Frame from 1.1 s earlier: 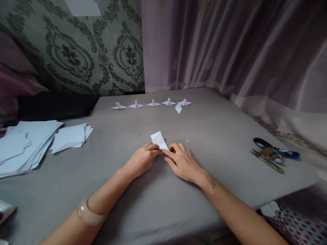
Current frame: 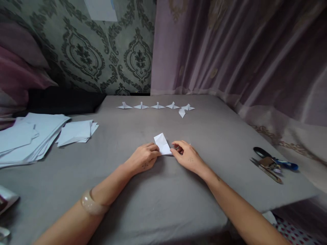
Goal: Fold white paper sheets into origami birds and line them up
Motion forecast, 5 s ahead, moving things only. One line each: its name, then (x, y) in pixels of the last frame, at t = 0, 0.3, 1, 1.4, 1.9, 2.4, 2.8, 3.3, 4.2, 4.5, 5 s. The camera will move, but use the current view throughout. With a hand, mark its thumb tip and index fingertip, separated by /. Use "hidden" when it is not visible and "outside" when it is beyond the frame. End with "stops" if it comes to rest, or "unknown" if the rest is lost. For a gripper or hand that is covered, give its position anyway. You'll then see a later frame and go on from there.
left hand: (156, 155)/(162, 158) (155, 148)/(160, 141) (159, 151)/(158, 155) (157, 147)/(158, 147) (161, 147)/(160, 145) (161, 148)/(161, 140) (149, 144)/(150, 132) (159, 146)/(162, 147) (158, 152)/(165, 152) (158, 152)/(163, 154) (157, 154)/(166, 153)
right hand: (172, 150)/(171, 145) (166, 149)/(165, 150) (169, 154)/(167, 155) (169, 152)/(169, 155) (173, 153)/(171, 154) (170, 156)/(163, 157) (164, 159)/(161, 153) (163, 159)/(161, 154) (175, 153)/(171, 156) (168, 160)/(164, 154) (172, 160)/(168, 159)

